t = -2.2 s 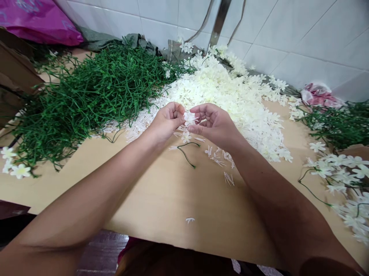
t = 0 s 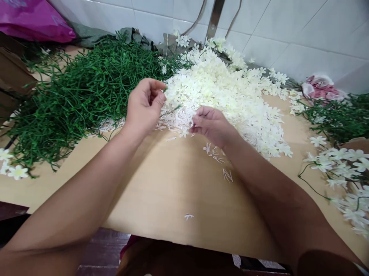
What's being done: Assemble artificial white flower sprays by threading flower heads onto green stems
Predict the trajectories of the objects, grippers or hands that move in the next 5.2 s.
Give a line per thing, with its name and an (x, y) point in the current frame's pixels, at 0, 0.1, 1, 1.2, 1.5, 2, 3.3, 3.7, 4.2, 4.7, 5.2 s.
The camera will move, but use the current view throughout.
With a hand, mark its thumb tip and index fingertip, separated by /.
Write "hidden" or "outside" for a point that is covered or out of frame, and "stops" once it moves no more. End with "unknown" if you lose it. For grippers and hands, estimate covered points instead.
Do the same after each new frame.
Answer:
green forked stem: (163, 112) (159, 98) (173, 139) (172, 137) (173, 136) (175, 138) (179, 141) (180, 141) (169, 140) (177, 136) (171, 158)
small white flower head: (192, 121) (172, 140) (191, 122) (190, 120) (190, 120) (187, 123) (188, 124) (190, 118) (195, 131) (196, 153) (196, 169)
left hand: (168, 96)/(167, 93) (166, 89)/(160, 89) (190, 125)/(186, 127) (190, 124)/(186, 125) (189, 123)/(186, 124) (185, 121)/(181, 130) (193, 123)/(184, 133) (195, 119)/(186, 129) (199, 131)/(198, 145) (193, 132)/(191, 132) (188, 155)/(188, 152)
right hand: (189, 121)/(195, 120) (175, 138)/(179, 136) (192, 122)/(196, 122) (192, 121)/(196, 122) (191, 121)/(195, 122) (185, 123)/(191, 123) (188, 126)/(193, 126) (190, 119)/(196, 120) (200, 122)/(199, 130) (198, 130)/(188, 147) (200, 125)/(195, 129)

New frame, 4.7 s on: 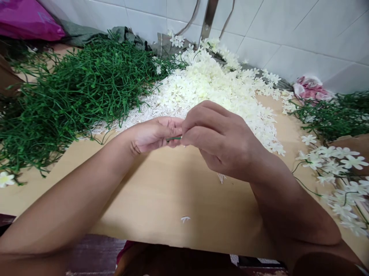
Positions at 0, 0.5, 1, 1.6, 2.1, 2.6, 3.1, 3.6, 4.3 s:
green forked stem: (172, 139) (167, 160) stops
small white flower head: (191, 155) (192, 171) (186, 176) stops
left hand: (188, 134)/(187, 134) (183, 157)/(184, 154) (187, 147)/(180, 154) (169, 110)/(172, 109) (172, 113)/(173, 112) (170, 108)/(172, 102) (173, 113)/(173, 109) (169, 107)/(168, 104) (175, 111)/(172, 111)
right hand: (192, 134)/(183, 150) (195, 126)/(190, 131) (189, 112)/(185, 113) (199, 105)/(190, 106) (192, 109)/(192, 110) (194, 102)/(198, 102) (188, 105)/(187, 99) (184, 102)/(181, 104) (179, 110)/(178, 112)

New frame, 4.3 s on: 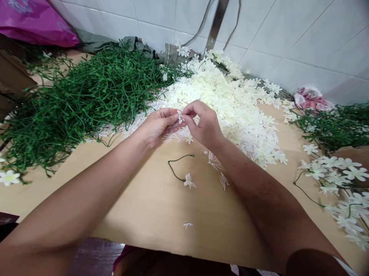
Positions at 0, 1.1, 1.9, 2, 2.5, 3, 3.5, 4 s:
green forked stem: (170, 163) (173, 166) (193, 139) (193, 139) (182, 148) (177, 153) (180, 157) (181, 158)
small white flower head: (189, 181) (184, 176) (175, 158) (174, 157) (178, 156) (183, 155) (188, 158) (188, 160)
small white flower head: (180, 117) (203, 142) (204, 138) (203, 138) (200, 140) (200, 137) (200, 139) (197, 142)
left hand: (181, 117)/(178, 116) (194, 158)/(191, 156) (198, 143)/(193, 149) (198, 142)/(193, 149) (199, 140)/(190, 147) (203, 135)/(191, 143) (198, 136)/(192, 144) (197, 137)/(193, 145)
right hand: (185, 116)/(183, 117) (203, 143)/(205, 141) (204, 139)/(207, 138) (203, 139)/(207, 138) (196, 145)/(204, 141) (201, 140)/(204, 140) (197, 142)/(202, 141) (193, 146)/(201, 141)

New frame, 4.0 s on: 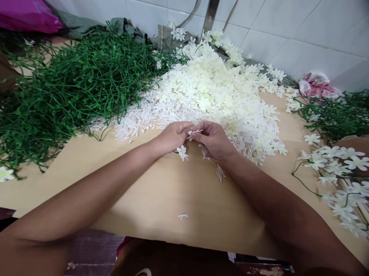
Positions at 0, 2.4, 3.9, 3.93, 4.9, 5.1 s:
right hand: (187, 138)/(196, 133) (140, 99)/(143, 101) (190, 108)/(187, 110) (189, 108)/(186, 108) (200, 114)/(203, 117) (199, 120)/(199, 119)

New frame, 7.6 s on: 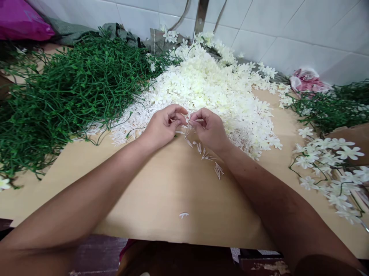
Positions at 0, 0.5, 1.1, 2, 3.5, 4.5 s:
green branched stem: (141, 127) (141, 127) (151, 133) (167, 141) stops
small white flower head: (188, 119) (187, 122) (183, 127) (191, 122) (185, 129) (187, 125)
left hand: (181, 122)/(187, 115) (186, 123)/(185, 123) (170, 135)/(171, 136) (190, 124)/(183, 127) (192, 127)/(181, 129) (195, 122)/(183, 135)
right hand: (191, 122)/(194, 123) (185, 120)/(193, 120) (182, 129)/(187, 128) (192, 122)/(195, 122) (185, 128)/(194, 129) (190, 126)/(193, 125)

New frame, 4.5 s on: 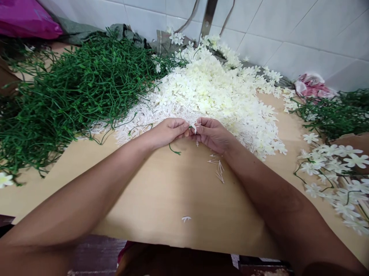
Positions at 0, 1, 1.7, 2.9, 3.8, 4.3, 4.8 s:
green branched stem: (171, 146) (174, 146) (192, 113) (166, 157) stops
small white flower head: (194, 127) (191, 131) (216, 112) (184, 177) stops
small white flower head: hidden hidden hidden hidden hidden (193, 105) (185, 111)
left hand: (200, 125)/(188, 137) (194, 130)/(185, 137) (193, 114)/(188, 122) unknown
right hand: (195, 128)/(198, 128) (192, 131)/(197, 132) (209, 108)/(215, 113) (203, 125)/(204, 127) (206, 110)/(207, 112) (195, 106)/(199, 105) (189, 110)/(191, 109)

